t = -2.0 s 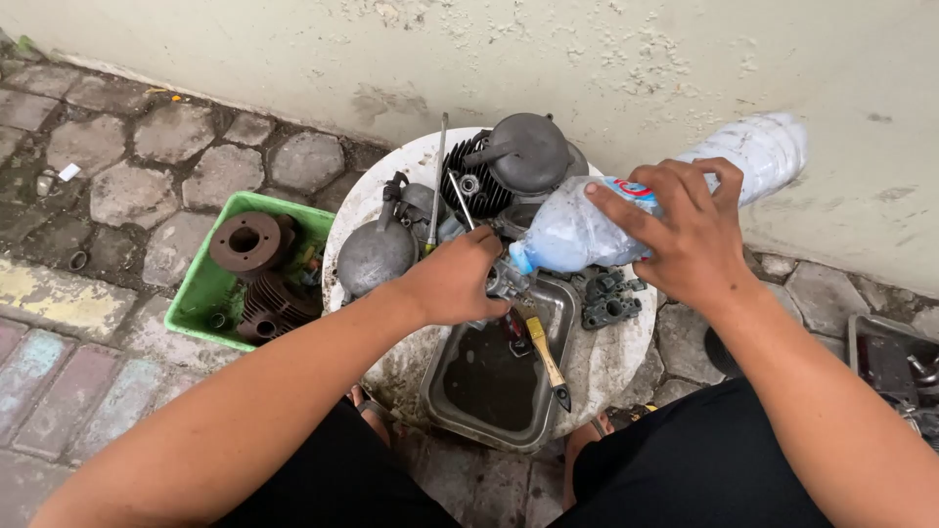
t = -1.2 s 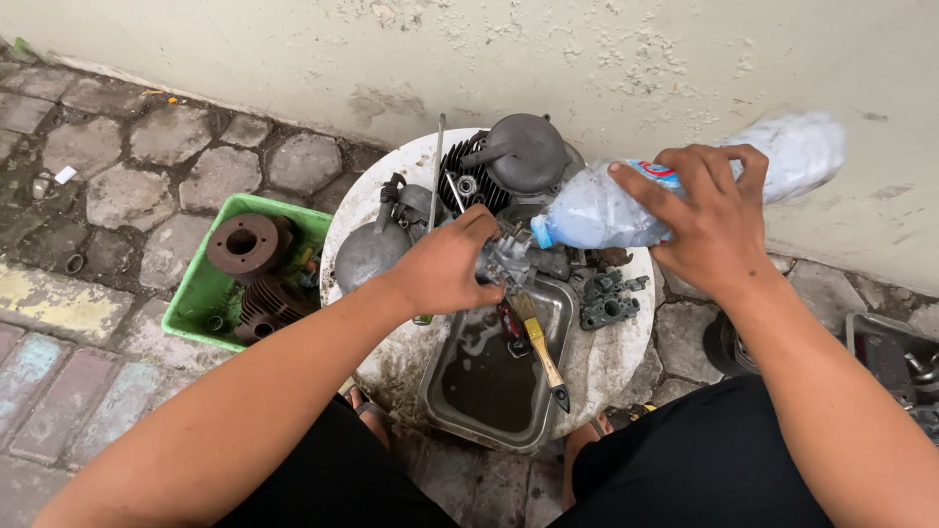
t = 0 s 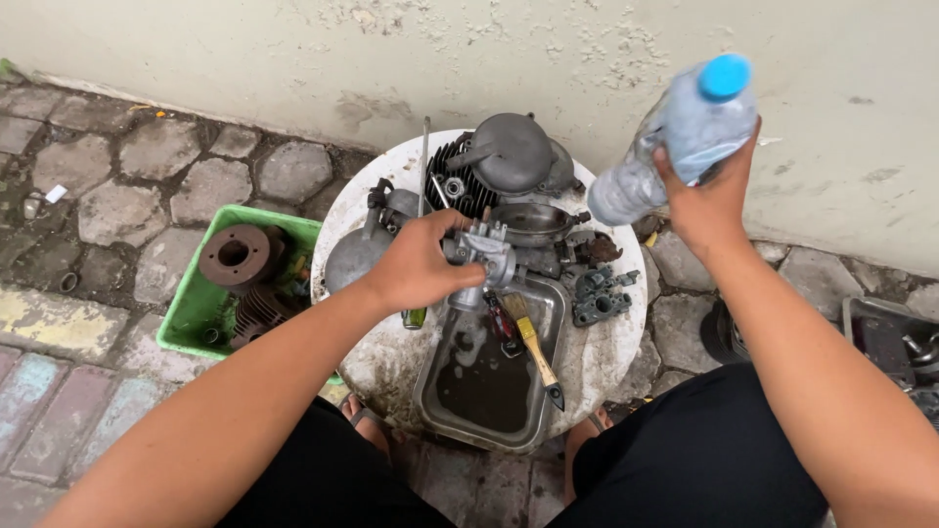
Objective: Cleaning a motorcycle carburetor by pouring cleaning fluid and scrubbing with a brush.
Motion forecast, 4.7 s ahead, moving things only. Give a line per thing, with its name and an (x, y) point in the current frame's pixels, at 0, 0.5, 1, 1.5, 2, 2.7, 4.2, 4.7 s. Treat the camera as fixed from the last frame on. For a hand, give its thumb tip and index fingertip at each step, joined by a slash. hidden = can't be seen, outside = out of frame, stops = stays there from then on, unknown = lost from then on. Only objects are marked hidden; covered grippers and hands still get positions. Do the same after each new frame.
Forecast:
clear plastic bottle with blue cap: (678, 139) (648, 147) (655, 143) stops
silver metal carburetor body: (481, 260) (486, 259) (471, 245) (480, 250) (479, 248) (459, 226) (464, 235) (477, 250)
wooden paintbrush with black-tipped handle: (534, 349) (534, 349) (534, 349) (526, 331) (540, 286) (568, 261) (602, 215) (647, 194)
left hand: (485, 271)/(476, 230) (484, 276)/(481, 236) (475, 246)/(451, 212) (489, 271)/(472, 218) (491, 245)/(474, 223) (454, 212)/(437, 224) (465, 212)/(462, 245) (497, 262)/(480, 233)
right hand: (651, 157)/(735, 101) (627, 163)/(678, 123) (652, 246)/(679, 239) (541, 404)/(526, 345) (523, 306)/(522, 292) (556, 278)/(564, 285) (615, 213)/(591, 201) (658, 185)/(645, 186)

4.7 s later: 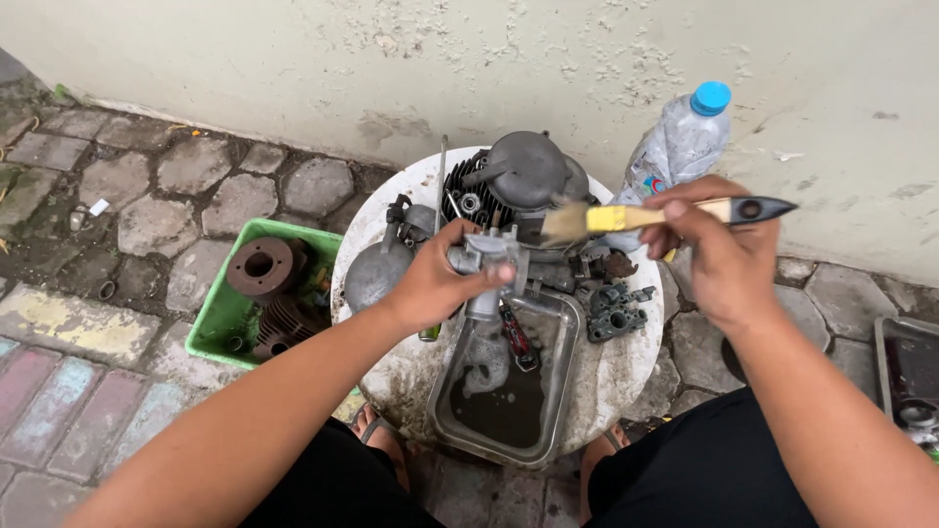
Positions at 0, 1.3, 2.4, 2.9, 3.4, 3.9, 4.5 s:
wooden paintbrush with black-tipped handle: (657, 216) (608, 240) (591, 257) (605, 253) (608, 252) (600, 248) (560, 269)
left hand: (509, 280)/(494, 251) (470, 278)/(469, 239) (477, 284)/(485, 261) (475, 291)/(506, 228) (467, 288)/(499, 223) (468, 292)/(495, 222) (469, 294)/(485, 232)
right hand: (668, 207)/(655, 208) (613, 231)/(597, 231) (594, 253)/(578, 247) (604, 248)/(591, 243) (609, 247)/(593, 242) (611, 249)/(588, 240) (567, 267)/(539, 262)

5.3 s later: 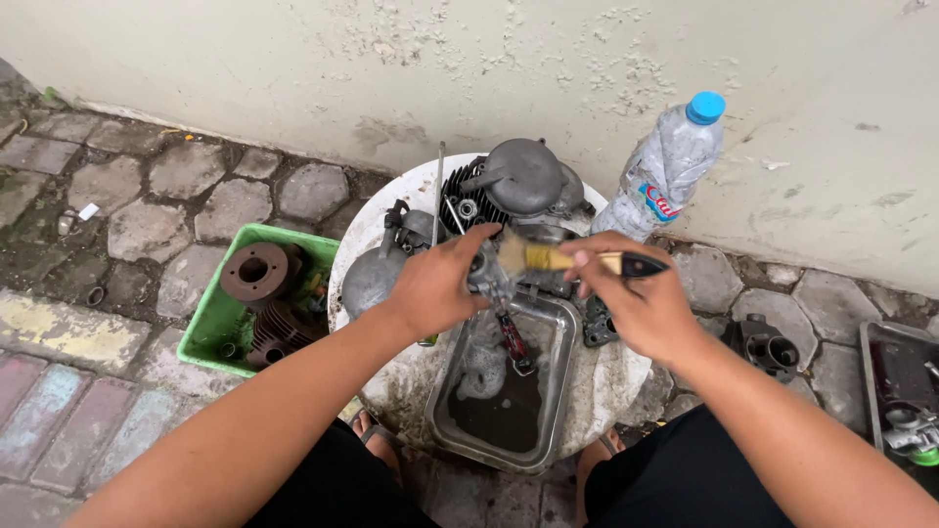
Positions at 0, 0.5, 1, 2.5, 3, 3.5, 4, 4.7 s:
silver metal carburetor body: (489, 273) (477, 263) (481, 260) (465, 238) (469, 246) (457, 230) stops
wooden paintbrush with black-tipped handle: (578, 260) (572, 267) (584, 262) (564, 282) (585, 312) (527, 304) (539, 298) (530, 302)
left hand: (487, 302)/(493, 225) (484, 277)/(484, 235) (490, 275)/(483, 237) (480, 218)/(452, 229) (461, 213)/(454, 240) (461, 214)/(435, 237) (472, 209)/(448, 239) (468, 210)/(444, 239)
right hand: (579, 259)/(561, 254) (573, 262)/(553, 262) (590, 256)/(570, 255) (567, 275)/(538, 264) (600, 326)/(576, 310) (533, 324)/(512, 311) (544, 313)/(525, 299) (539, 328)/(509, 307)

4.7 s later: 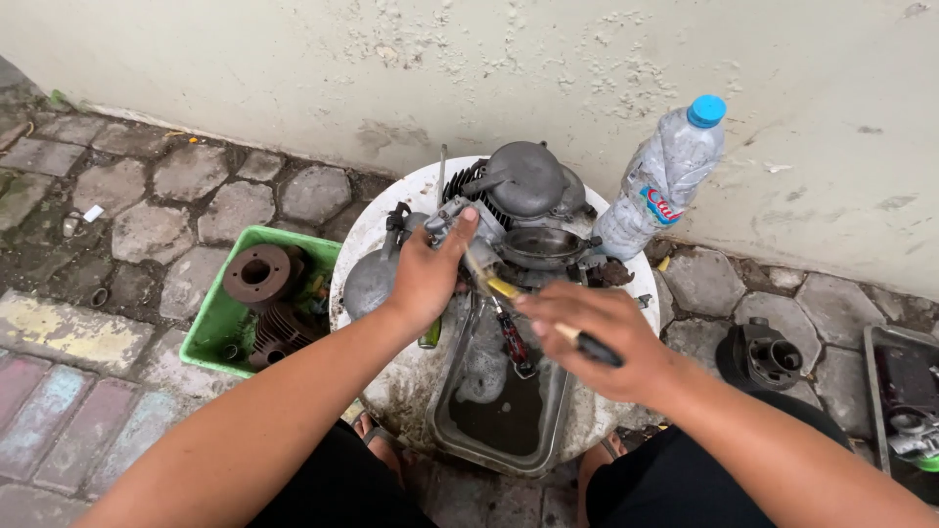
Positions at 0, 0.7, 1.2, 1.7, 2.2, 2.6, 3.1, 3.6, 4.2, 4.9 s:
silver metal carburetor body: (468, 235) (480, 250) (467, 228) (460, 231) (458, 232) (459, 233) (471, 239) (491, 253) (483, 249) (478, 242)
wooden paintbrush with black-tipped handle: (537, 308) (603, 264) (604, 270) (580, 267) (581, 265) (599, 257) (592, 266) (629, 241) (608, 270) (583, 311)
left hand: (476, 216)/(450, 243) (490, 234)/(449, 245) (459, 199)/(461, 237) (436, 187)/(485, 219) (427, 203)/(499, 237) (420, 194)/(496, 234) (442, 207)/(504, 238) (490, 242)/(487, 236) (493, 238)/(453, 226) (504, 241)/(460, 252)
right hand: (546, 335)/(516, 313) (608, 251)/(588, 252) (612, 266)/(585, 263) (590, 266)/(563, 254) (591, 265)/(565, 253) (604, 257)/(579, 243) (604, 266)/(571, 254) (642, 229)/(613, 228) (618, 263)/(592, 260) (586, 315)/(556, 292)

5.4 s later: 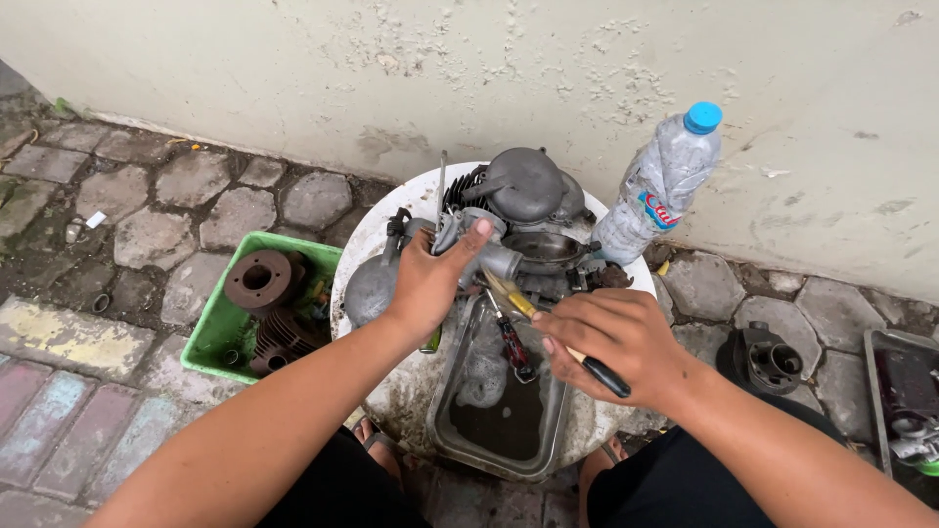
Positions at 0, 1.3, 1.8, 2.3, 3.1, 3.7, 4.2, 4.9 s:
silver metal carburetor body: (478, 246) (482, 248) (495, 272) (493, 278) (487, 278) (472, 293) stops
wooden paintbrush with black-tipped handle: (552, 330) (629, 268) (638, 261) (623, 264) (634, 270) (614, 298) (607, 293) (606, 298)
left hand: (479, 223)/(449, 241) (522, 278)/(478, 218) (509, 298)/(506, 224) (515, 302)/(514, 232) (500, 284)/(499, 248) (472, 279)/(491, 282) (480, 287)/(501, 297) (475, 277)/(493, 294)
right hand: (550, 343)/(533, 330) (638, 259)/(612, 256) (649, 245)/(621, 247) (627, 252)/(603, 254) (646, 258)/(615, 257) (630, 299)/(598, 291) (615, 289)/(590, 280) (616, 287)/(592, 289)

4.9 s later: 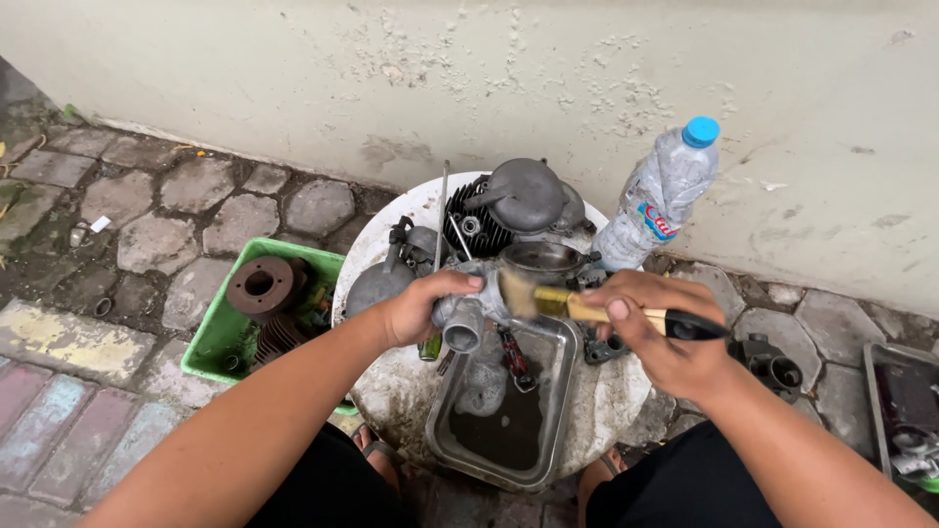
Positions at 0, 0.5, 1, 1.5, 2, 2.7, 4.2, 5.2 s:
silver metal carburetor body: (472, 304) (478, 305) (480, 308) (483, 304) (485, 282) (483, 273) (479, 267) (477, 258)
wooden paintbrush with black-tipped handle: (605, 309) (626, 278) (622, 278) (620, 283) (635, 259) (630, 266) (632, 269) (636, 262)
left hand: (476, 287)/(493, 304) (484, 294)/(502, 293) (472, 295)/(489, 289) (470, 296)/(476, 279) (504, 311)/(491, 242) (498, 298)/(487, 236) (500, 296)/(475, 233) (506, 283)/(470, 222)
right hand: (615, 299)/(591, 301) (633, 261)/(608, 271) (627, 264)/(600, 281) (627, 268)/(600, 278) (645, 239)/(617, 248) (641, 250)/(614, 259) (641, 256)/(613, 261) (660, 244)/(624, 248)

